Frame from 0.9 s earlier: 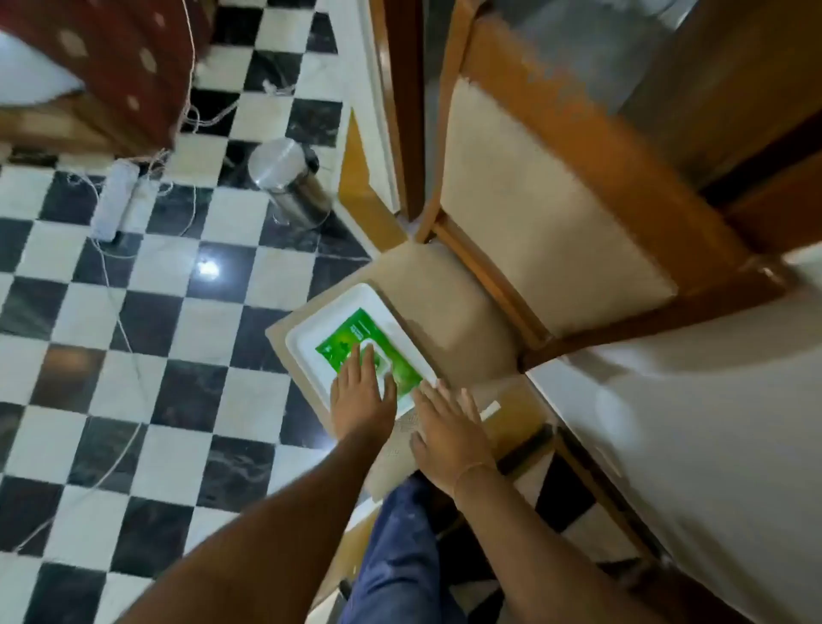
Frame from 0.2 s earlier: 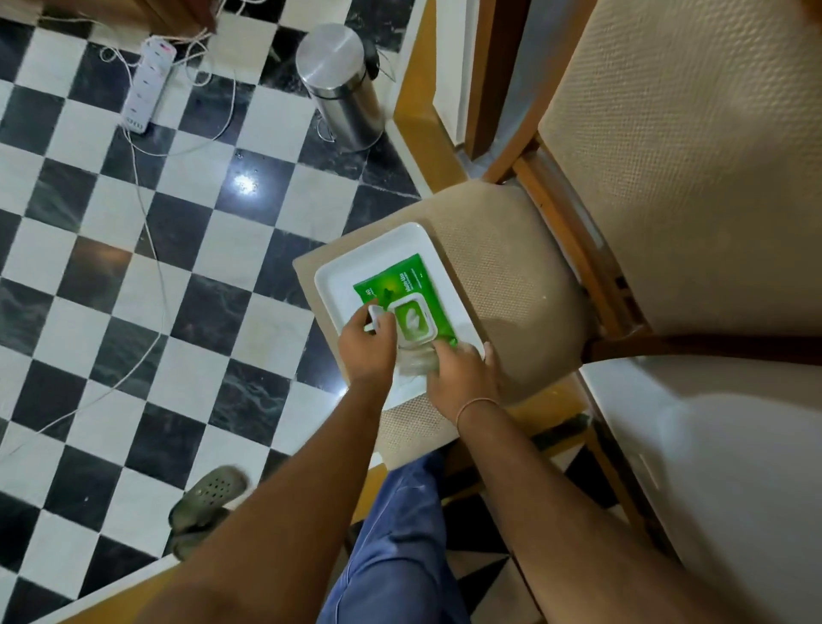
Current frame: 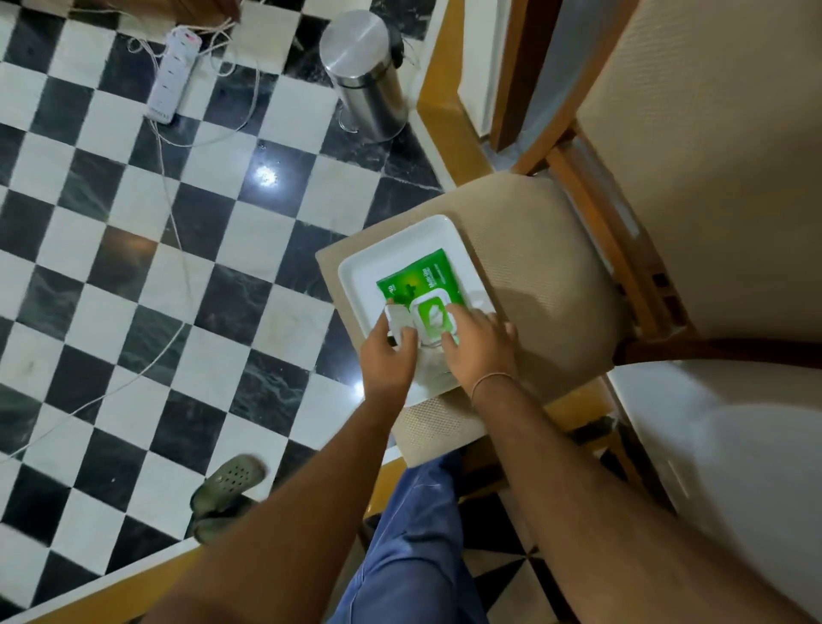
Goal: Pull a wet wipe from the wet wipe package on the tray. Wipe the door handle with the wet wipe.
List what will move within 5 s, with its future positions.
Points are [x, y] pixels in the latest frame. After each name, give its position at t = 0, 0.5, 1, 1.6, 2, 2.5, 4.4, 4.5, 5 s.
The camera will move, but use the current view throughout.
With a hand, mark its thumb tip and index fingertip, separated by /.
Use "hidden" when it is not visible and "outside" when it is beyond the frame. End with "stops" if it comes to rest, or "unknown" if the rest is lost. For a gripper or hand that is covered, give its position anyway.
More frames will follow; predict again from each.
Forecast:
white wet wipe: [435, 315] [440, 315] outside hidden hidden hidden hidden hidden hidden
white flip lid of green wipe package: [399, 320] [396, 319] [420, 332] stops
left hand: [407, 325]/[408, 306] [407, 325]/[380, 294] [645, 403]/[644, 354] unknown
right hand: [449, 331]/[450, 311] [463, 306]/[462, 310] outside unknown

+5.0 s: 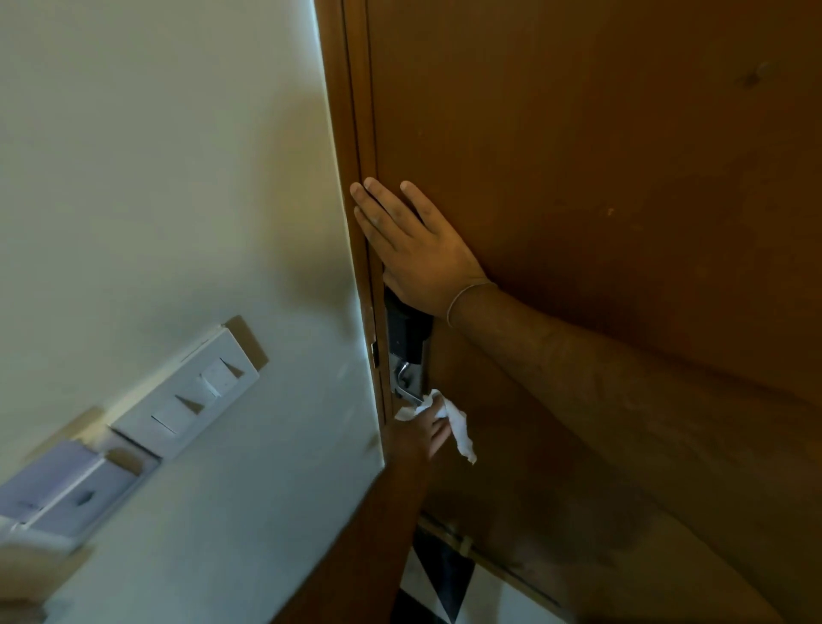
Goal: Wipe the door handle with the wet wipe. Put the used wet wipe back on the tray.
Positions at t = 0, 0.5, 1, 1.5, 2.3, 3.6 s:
white wet wipe: [441, 412] [409, 395] [419, 435] [405, 443] outside outside
left hand: [439, 402]/[435, 409] [391, 371]/[403, 380] [409, 408]/[411, 416] [385, 445]/[398, 448] outside outside
right hand: [385, 252]/[362, 194] [384, 251]/[359, 195] [383, 253]/[362, 193] [375, 260]/[356, 194] outside outside

